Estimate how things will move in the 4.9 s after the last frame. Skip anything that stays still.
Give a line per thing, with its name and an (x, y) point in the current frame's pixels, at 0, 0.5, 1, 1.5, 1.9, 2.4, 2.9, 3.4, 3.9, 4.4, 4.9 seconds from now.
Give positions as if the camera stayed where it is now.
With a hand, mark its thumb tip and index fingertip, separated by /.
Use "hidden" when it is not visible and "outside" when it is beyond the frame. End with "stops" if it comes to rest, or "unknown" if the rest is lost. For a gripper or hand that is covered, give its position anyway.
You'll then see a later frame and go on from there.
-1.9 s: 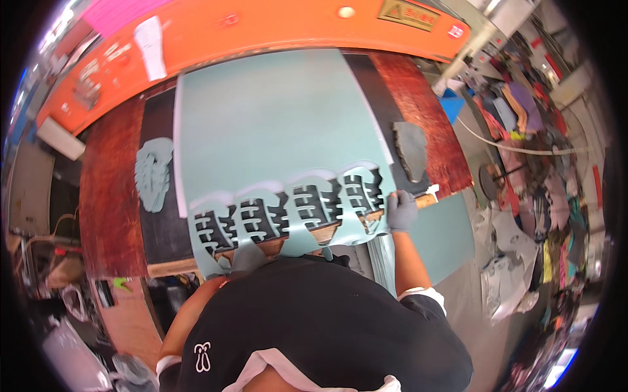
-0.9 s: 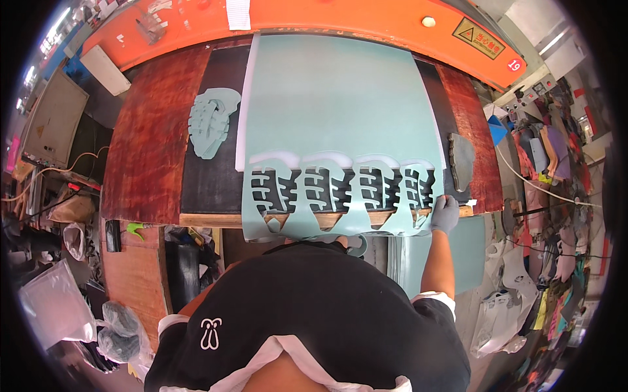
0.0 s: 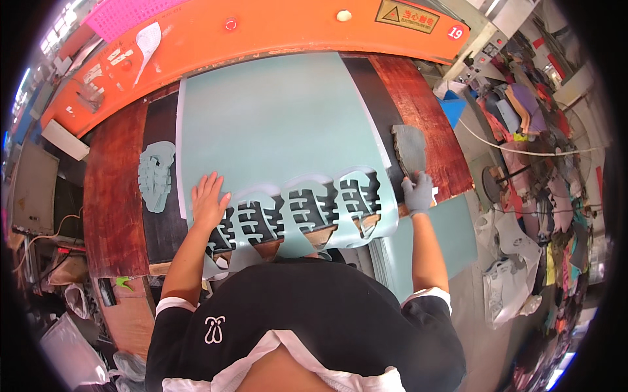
grey metal cutting die: (410, 150) (409, 145) (343, 128) (205, 146) (206, 147) (203, 149) (201, 148) (201, 151) (201, 151) hidden hidden
red wooden sliding table with black cutting board: (275, 152) (275, 152) (275, 152) (275, 152) (275, 152) (275, 152) (275, 152) (275, 152) (209, 180) (250, 190) (258, 209)
left hand: (228, 196)/(220, 179) (202, 214)/(191, 202) (202, 215)/(197, 204) (206, 215)/(202, 203) (206, 214)/(202, 203) (207, 214)/(204, 202) (205, 213)/(203, 203) (204, 218)/(202, 207) (203, 250)/(199, 251) (188, 222)/(188, 232) (187, 225)/(187, 233)
right hand: (404, 179)/(414, 175) (400, 156)/(416, 140) (346, 128)/(347, 119) (203, 156)/(223, 134) (204, 161)/(222, 134) (198, 165)/(216, 136) (197, 165)/(214, 139) (237, 164)/(248, 141) (345, 206)/(351, 201) (363, 141)/(366, 137) (377, 156)/(379, 155)

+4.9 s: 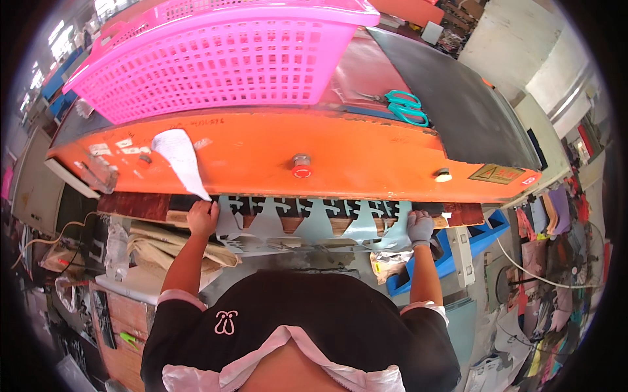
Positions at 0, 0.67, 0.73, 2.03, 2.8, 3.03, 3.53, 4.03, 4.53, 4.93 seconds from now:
grey metal cutting die: hidden hidden hidden (251, 279) (291, 294) (293, 296) (296, 300) (295, 297) (295, 293) (292, 298)
red wooden sliding table with black cutting board: (294, 211) (285, 214) (285, 218) (247, 315) stops
left hand: (215, 202)/(211, 210) (220, 219)/(214, 227) (219, 230)/(213, 239) (233, 321)/(229, 309) (231, 324)/(229, 311) (232, 324)/(229, 312) (231, 324)/(228, 312) (230, 321)/(228, 309) (230, 319)/(228, 306) (216, 350)/(209, 338)
right hand: (412, 211)/(413, 213) (411, 223)/(414, 230) (416, 232)/(418, 239) (231, 297)/(254, 271) (281, 303)/(303, 277) (283, 301)/(307, 274) (285, 305)/(308, 280) (284, 301)/(307, 276) (285, 297)/(307, 272) (359, 334)/(380, 323)

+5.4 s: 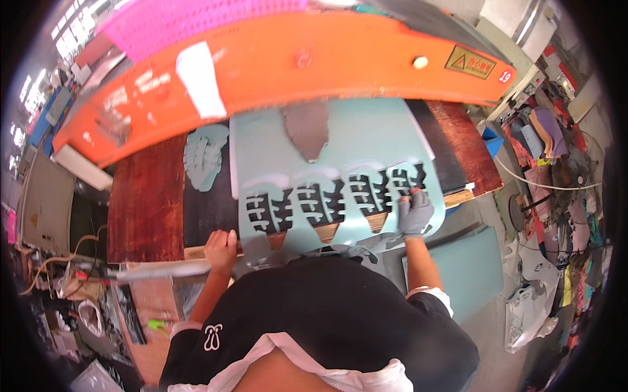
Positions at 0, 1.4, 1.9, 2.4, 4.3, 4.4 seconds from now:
grey metal cutting die: (307, 127) (307, 127) (307, 127) (307, 127) (343, 265) (343, 265)
red wooden sliding table with black cutting board: (299, 162) (333, 204) (332, 275) (354, 321) stops
left hand: (233, 231)/(228, 242) (227, 229)/(225, 238) (259, 320)/(258, 329) (289, 338)/(282, 335) (327, 310)/(324, 301) (327, 310)/(325, 301)
right hand: (404, 198)/(413, 192) (428, 175)/(429, 180) (456, 248)/(456, 253) (400, 270)/(414, 249) (325, 292)/(342, 257) (326, 292)/(343, 257)

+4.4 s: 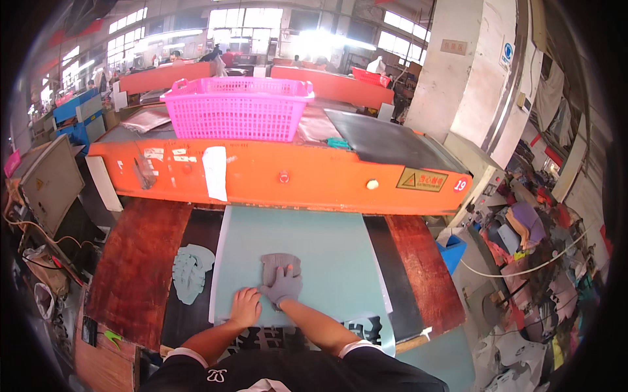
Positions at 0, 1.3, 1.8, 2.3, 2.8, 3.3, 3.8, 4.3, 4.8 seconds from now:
grey metal cutting die: (281, 271) (319, 275) (324, 277) (324, 279) (322, 281) (322, 281) hidden hidden hidden
red wooden sliding table with black cutting board: (280, 276) (280, 276) (280, 276) (280, 276) (280, 276) (283, 311) (291, 319) (298, 339) (296, 339)
left hand: (259, 306)/(259, 296) (270, 311)/(269, 298) (269, 311)/(269, 299) (270, 311)/(269, 298) (251, 319)/(250, 307) (211, 353)/(207, 348) (204, 338)/(200, 344) stops
right hand: (262, 288)/(282, 268) (308, 284)/(322, 267) (311, 289)/(326, 272) (311, 289)/(328, 273) (349, 294)/(363, 282) (390, 336)/(398, 331) (396, 281)/(395, 278) (389, 315)/(391, 315) (391, 318)/(392, 318)

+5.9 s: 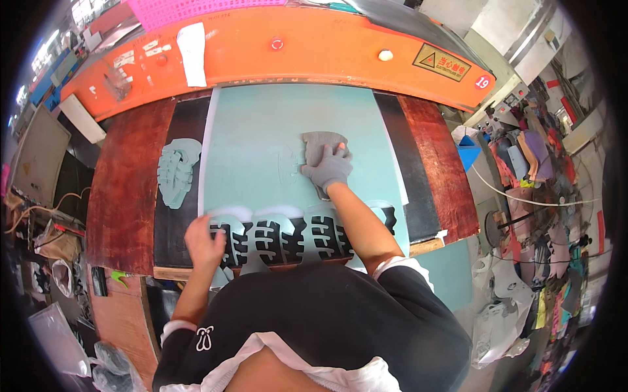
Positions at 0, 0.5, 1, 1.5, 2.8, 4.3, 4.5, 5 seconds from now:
grey metal cutting die: (325, 157) (331, 161) (333, 161) (374, 150) (422, 319) stops
red wooden sliding table with black cutting board: (283, 174) (283, 174) (283, 174) (283, 174) (283, 174) (302, 196) (296, 193) (279, 180)
left hand: (222, 233)/(211, 217) (310, 220)/(312, 203) (310, 220)/(312, 203) (312, 218)/(313, 201) (314, 215)/(314, 198) (185, 235)/(179, 236) (181, 232)/(174, 235) (181, 251)/(177, 254)
right hand: (304, 170)/(329, 148) (312, 175)/(331, 155) (308, 176)/(331, 152) (362, 151)/(370, 139) (406, 187)/(417, 180) (392, 204)/(393, 205) (386, 205)/(386, 206) (394, 220)/(392, 222)

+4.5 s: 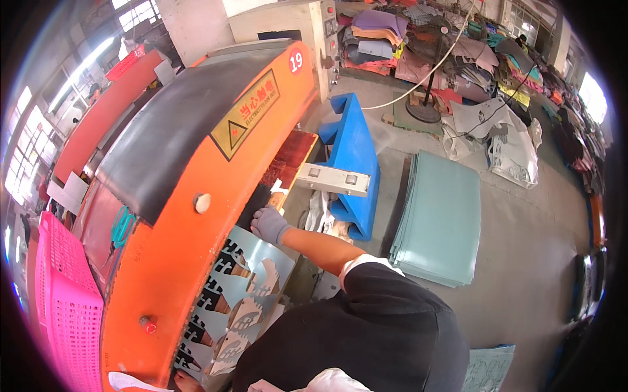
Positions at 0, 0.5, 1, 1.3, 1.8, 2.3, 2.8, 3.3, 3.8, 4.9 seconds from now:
grey metal cutting die: (294, 317) (294, 317) (294, 317) (294, 317) (270, 299) (259, 286) (286, 251) (343, 199) (352, 204) hidden
red wooden sliding table with black cutting board: (226, 274) (210, 277) (241, 298) (257, 307) (244, 317) stops
left hand: (177, 368)/(179, 372) (187, 379)/(192, 382) outside outside outside (319, 313)/(301, 299) (322, 315)/(304, 301) (321, 318)/(302, 304) outside outside
right hand: (253, 229)/(258, 228) (268, 232)/(275, 232) (359, 259)/(361, 257) (326, 267)/(325, 243) (277, 290)/(270, 250) (275, 285)/(266, 247) (286, 233)/(276, 224) (346, 212)/(341, 185) (320, 272)/(310, 248) outside

